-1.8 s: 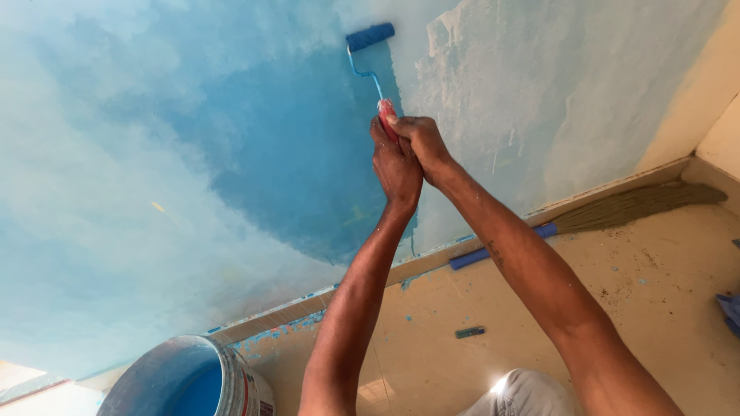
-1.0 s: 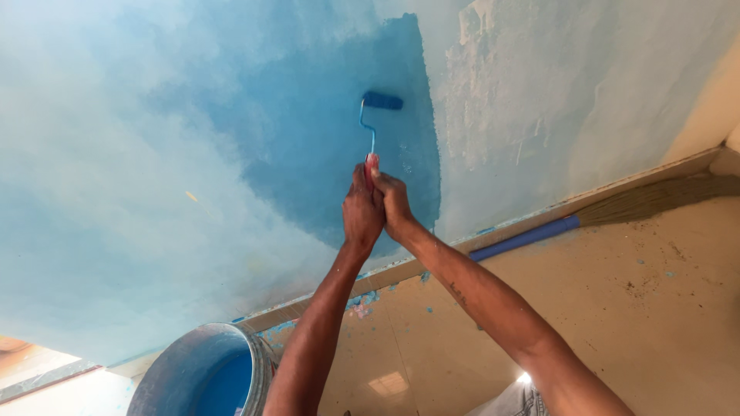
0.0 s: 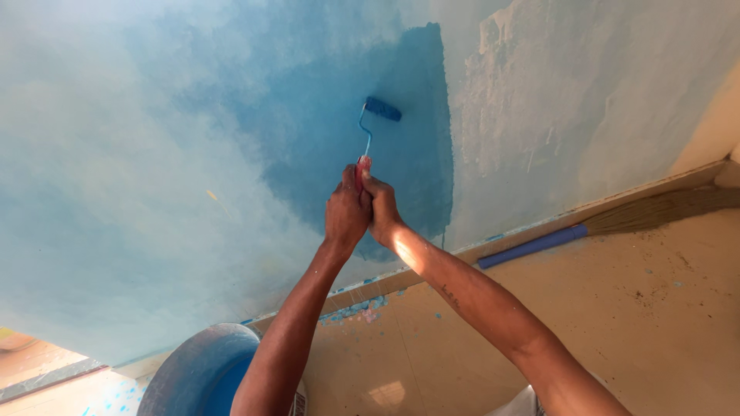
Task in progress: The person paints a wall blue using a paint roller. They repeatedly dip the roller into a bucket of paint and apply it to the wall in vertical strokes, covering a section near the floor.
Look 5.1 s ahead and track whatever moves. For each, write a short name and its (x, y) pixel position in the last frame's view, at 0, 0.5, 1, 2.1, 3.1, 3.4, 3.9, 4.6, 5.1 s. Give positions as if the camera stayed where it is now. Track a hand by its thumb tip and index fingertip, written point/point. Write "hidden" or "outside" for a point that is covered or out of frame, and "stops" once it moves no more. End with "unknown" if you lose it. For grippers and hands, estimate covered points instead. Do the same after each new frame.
small blue paint roller with red handle: (370, 135) (406, 53) (391, 94) (404, 49) (383, 82) (381, 100) (376, 92) (375, 82) (376, 58)
left hand: (365, 180)/(355, 165) (406, 105)/(398, 102) (397, 142)/(381, 131) (438, 99)/(413, 88) (391, 134)/(377, 121) (387, 148)/(374, 134) (379, 137)/(368, 131) (378, 132)/(366, 121) (382, 116)/(373, 105)
right hand: (367, 169)/(352, 178) (407, 98)/(390, 111) (394, 135)/(381, 146) (424, 88)/(423, 112) (389, 124)/(379, 143) (383, 139)/(375, 158) (379, 132)/(368, 147) (377, 124)/(369, 141) (381, 102)/(375, 123)

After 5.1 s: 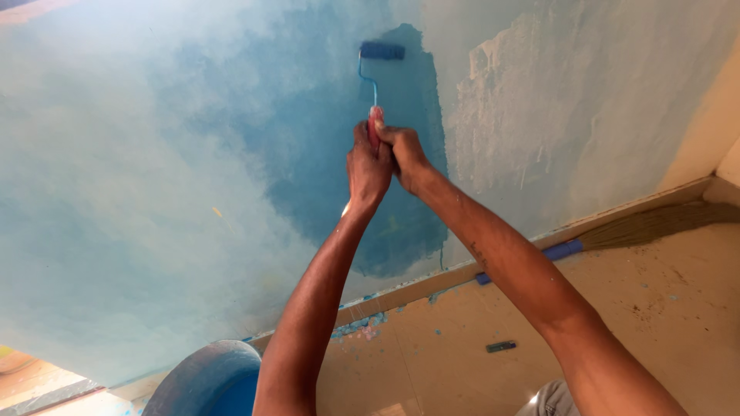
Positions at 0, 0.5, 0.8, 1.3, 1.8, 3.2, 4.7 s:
small blue paint roller with red handle: (375, 83) (364, 131) (372, 80) (363, 121) (367, 80) (351, 112) (339, 132)
left hand: (380, 136)/(372, 126) (368, 170)/(357, 166) (379, 129)/(370, 124) (368, 161)/(356, 156) (373, 132)/(362, 125) (356, 155)/(349, 153) (345, 176)/(338, 171)
right hand: (379, 124)/(373, 143) (366, 167)/(358, 183) (376, 122)/(369, 141) (365, 157)/(357, 173) (371, 120)/(364, 142) (355, 149)/(348, 168) (343, 169)/(338, 190)

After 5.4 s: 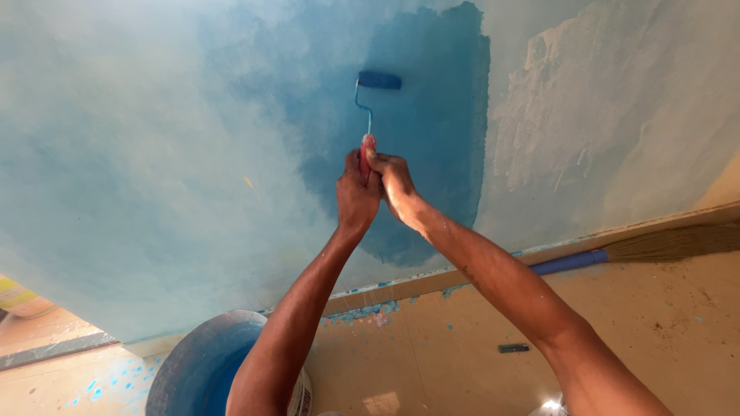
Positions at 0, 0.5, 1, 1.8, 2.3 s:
small blue paint roller with red handle: (370, 111) (376, 63) (365, 103) (358, 115) (360, 90)
left hand: (374, 156)/(365, 150) (380, 114)/(374, 111) (369, 152)/(362, 148) (363, 162)/(354, 152) (363, 138)/(356, 133)
right hand: (370, 148)/(364, 171) (378, 107)/(372, 131) (367, 143)/(355, 160) (359, 151)/(349, 170) (362, 130)/(350, 147)

